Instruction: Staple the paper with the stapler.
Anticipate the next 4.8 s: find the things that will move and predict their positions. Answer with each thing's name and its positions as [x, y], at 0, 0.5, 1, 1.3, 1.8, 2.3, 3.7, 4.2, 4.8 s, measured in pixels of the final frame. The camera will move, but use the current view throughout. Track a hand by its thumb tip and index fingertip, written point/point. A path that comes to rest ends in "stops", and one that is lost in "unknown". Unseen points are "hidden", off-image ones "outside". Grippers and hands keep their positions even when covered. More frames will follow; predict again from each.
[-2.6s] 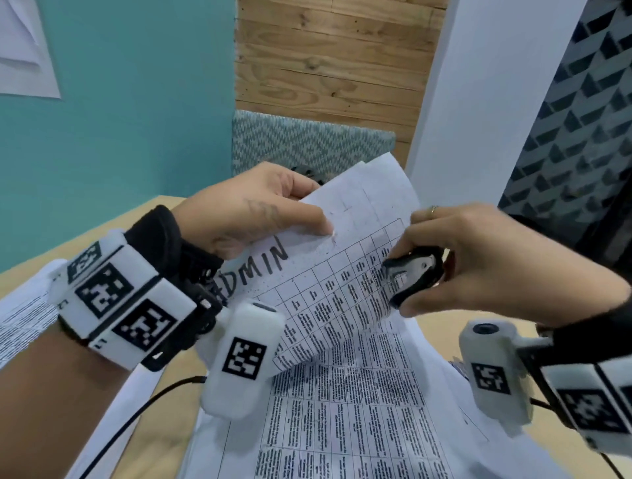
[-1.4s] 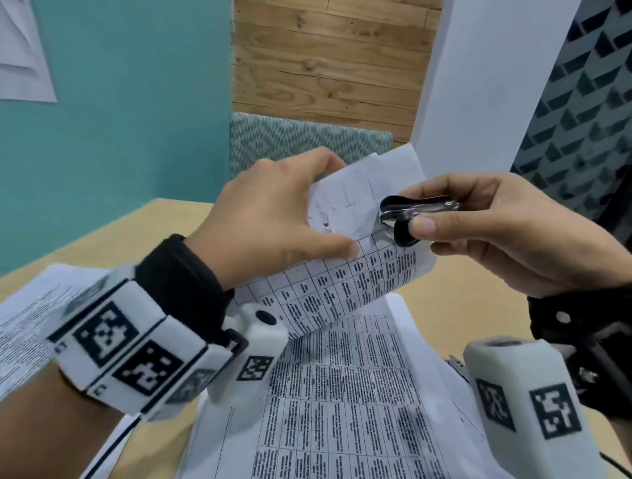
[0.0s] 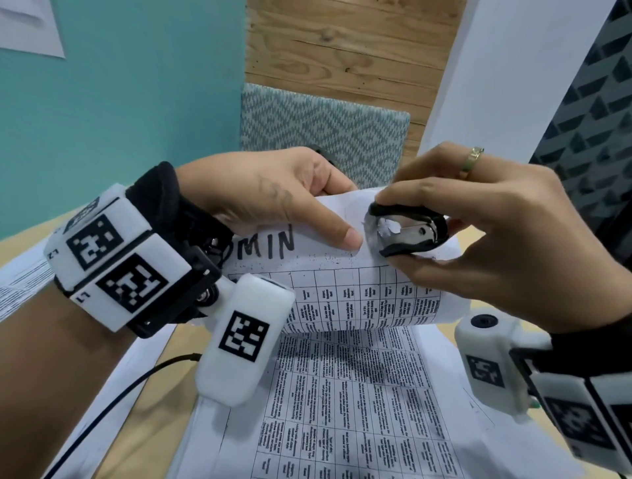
black staple remover: [409, 230] [417, 229] [425, 229] [432, 214] [435, 203] [469, 169] [471, 179] [478, 188] [444, 256]
printed sheets marked ADMIN: [341, 277] [347, 276] [347, 280] [354, 269] [360, 258] [373, 247] [374, 255] [368, 255] [338, 251]
left hand: [353, 259]/[374, 246] [353, 255]/[374, 248] [372, 259]/[382, 246] [384, 227]/[386, 229] [397, 208]/[384, 208] [407, 180]/[404, 189] [411, 201]/[382, 217] [379, 196]/[341, 207] [380, 190]/[340, 202]
right hand: [393, 254]/[373, 216] [392, 259]/[382, 224] [394, 253]/[392, 225] [394, 241]/[396, 205] [397, 219]/[406, 190] [409, 183]/[427, 180] [418, 204]/[427, 207] [403, 216]/[438, 222] [416, 287]/[418, 266]

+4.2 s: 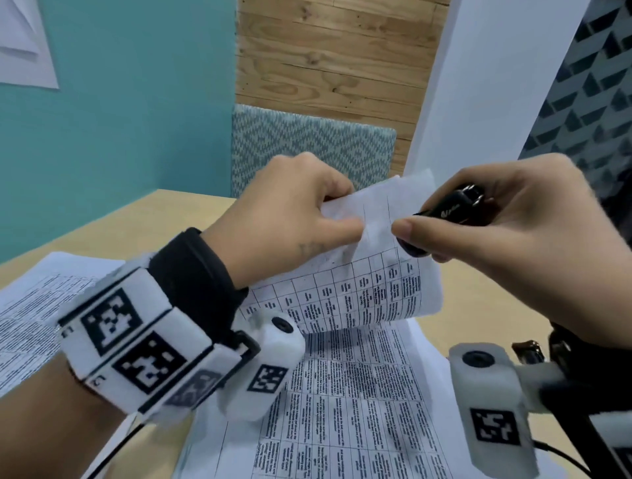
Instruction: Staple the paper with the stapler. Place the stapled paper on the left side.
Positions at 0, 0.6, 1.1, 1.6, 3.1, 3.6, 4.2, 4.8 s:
black staple remover: [446, 213] [424, 273] [459, 246] [440, 222] [423, 225] [447, 239] [471, 234] [458, 241]
printed sheets marked ADMIN: [351, 277] [321, 290] hidden hidden [42, 378] [109, 425] stops
printed sheets marked H.R in bold: [351, 400] [351, 400] [351, 400] [351, 400] [351, 400] [351, 400] [351, 400] [355, 374]
left hand: [362, 219]/[327, 230] [363, 213]/[326, 224] [341, 211]/[356, 193] [351, 172]/[347, 131] [57, 282]/[32, 282] [251, 276]/[252, 271] [324, 310]/[323, 285] [329, 267]/[315, 265]
right hand: [380, 240]/[414, 244] [398, 304]/[402, 282] [461, 281]/[425, 251] [456, 243]/[406, 216] [458, 227]/[397, 216] [401, 246]/[410, 232] [432, 236]/[434, 222] [425, 241]/[428, 228]

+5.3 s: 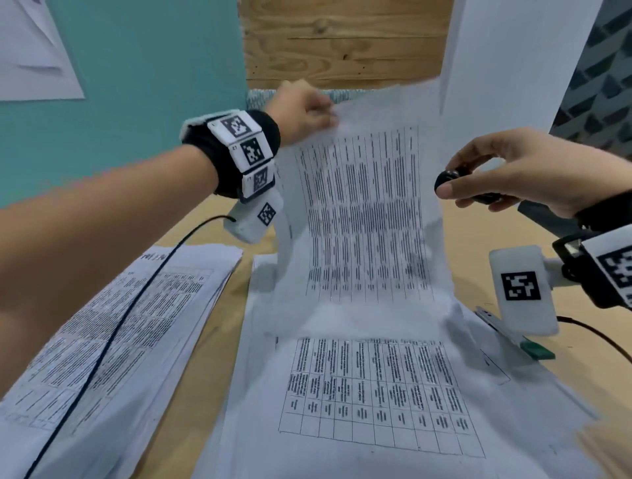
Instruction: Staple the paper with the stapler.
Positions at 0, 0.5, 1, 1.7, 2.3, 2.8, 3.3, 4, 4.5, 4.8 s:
black staple remover: [464, 185] [472, 118] [492, 100] [507, 100] [481, 168] [436, 179] [388, 207] [376, 229] [370, 233] [376, 233]
printed sheets marked H.R in bold: [360, 217] [359, 96] hidden [351, 104] [303, 158] [305, 210] [323, 268] [321, 281] stops
left hand: [338, 115]/[332, 121] outside [229, 113]/[270, 77] [73, 44]/[223, 73] [298, 152]/[284, 192] [333, 175]/[322, 189] [350, 214]/[374, 202] [344, 218]/[376, 209] [343, 222]/[374, 215] [343, 221]/[369, 214]
right hand: [434, 188]/[439, 176] [477, 139]/[446, 93] [548, 113]/[451, 86] [566, 158]/[474, 79] [546, 215]/[429, 157] [466, 185]/[399, 179] [359, 263]/[348, 211] [352, 275]/[325, 226] [361, 282]/[324, 224] [371, 269]/[340, 238]

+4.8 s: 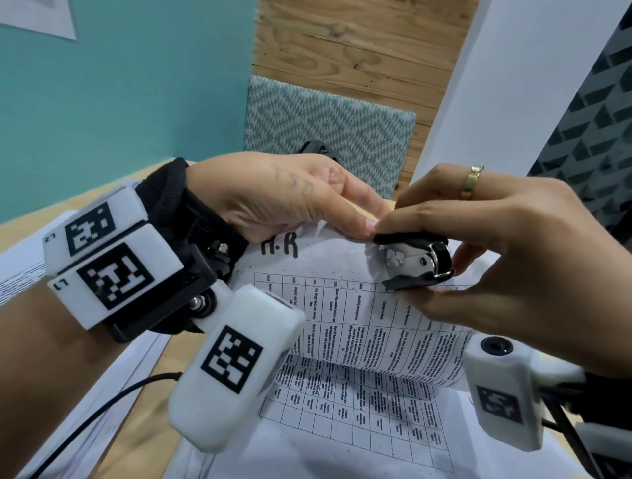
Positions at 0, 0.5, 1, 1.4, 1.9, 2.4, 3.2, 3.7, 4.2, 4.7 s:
black staple remover: [413, 261] [420, 261] [415, 256] [416, 255] [431, 221] [454, 204] [441, 211] [546, 158] [446, 223] [436, 235]
printed sheets marked H.R in bold: [355, 311] [357, 310] [353, 300] [355, 299] [363, 285] [371, 286] [377, 285] [378, 254] [366, 289] [365, 302]
left hand: [375, 240]/[393, 236] [371, 246]/[398, 233] [377, 259]/[402, 234] [376, 250]/[402, 231] [396, 234]/[404, 213] [393, 212]/[406, 200] [410, 206]/[408, 198] [377, 194]/[379, 177] [375, 218]/[374, 223] [378, 229]/[388, 241]
right hand: [399, 298]/[372, 259] [396, 287]/[378, 261] [391, 289]/[372, 249] [388, 275]/[380, 252] [396, 249]/[399, 224] [406, 240]/[409, 200] [393, 236]/[409, 212] [458, 243]/[478, 178] [415, 248]/[406, 220] [416, 275]/[393, 231]

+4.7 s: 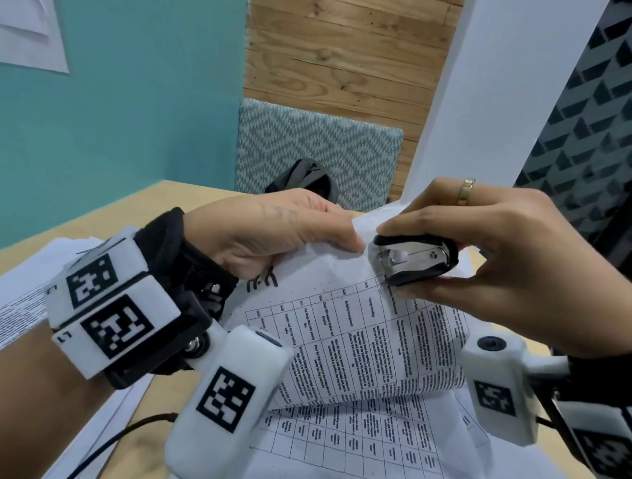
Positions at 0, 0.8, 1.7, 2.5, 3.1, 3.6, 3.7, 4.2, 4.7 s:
black staple remover: [415, 259] [409, 261] [418, 259] [442, 214] [481, 196] [439, 274] [462, 251] [438, 271] [498, 211]
printed sheets marked H.R in bold: [351, 326] [354, 329] [350, 320] [363, 299] [384, 276] [349, 279] [350, 274] [367, 289] [426, 225]
left hand: [360, 253]/[371, 264] [358, 261]/[365, 269] [376, 263]/[389, 261] [391, 223]/[382, 237] [374, 207]/[356, 220] [356, 220]/[332, 220] [350, 220]/[338, 220] [355, 247]/[362, 223] [268, 207]/[286, 200]
right hand: [398, 297]/[374, 255] [392, 298]/[366, 250] [390, 282]/[382, 256] [388, 250]/[401, 212] [420, 263]/[433, 198] [417, 325]/[404, 278] [449, 300]/[422, 250] [449, 334]/[394, 269] [538, 260]/[452, 203]

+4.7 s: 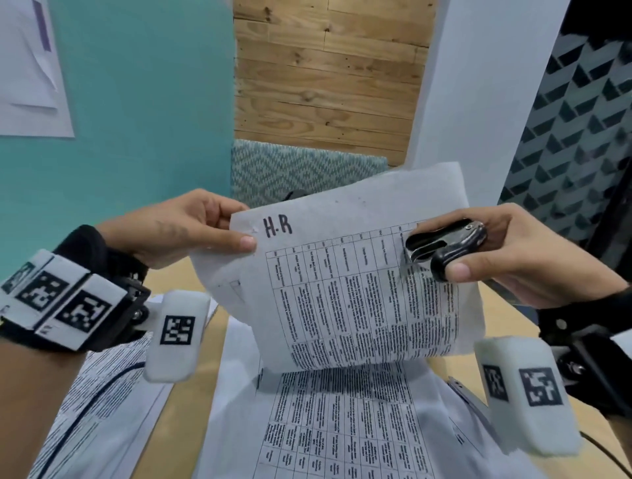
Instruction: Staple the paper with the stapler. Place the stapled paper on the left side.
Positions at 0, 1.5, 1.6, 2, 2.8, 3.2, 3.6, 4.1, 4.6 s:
black staple remover: [446, 247] [403, 317] [403, 318] [396, 320] [431, 298] [428, 302] [427, 270] [445, 155] [455, 171]
printed sheets marked H.R in bold: [355, 281] hidden [62, 337] [56, 396] [113, 373] stops
printed sheets marked HR in thin pen: [341, 415] [341, 415] [341, 415] [341, 415] [341, 415] [356, 397] [353, 331] [352, 196] hidden
right hand: [475, 288]/[413, 239] [392, 354]/[378, 313] [392, 354]/[378, 315] [382, 357]/[368, 320] [419, 329]/[405, 299] [415, 331]/[402, 301] [407, 294]/[402, 267] [433, 176]/[427, 133] [463, 206]/[439, 154]

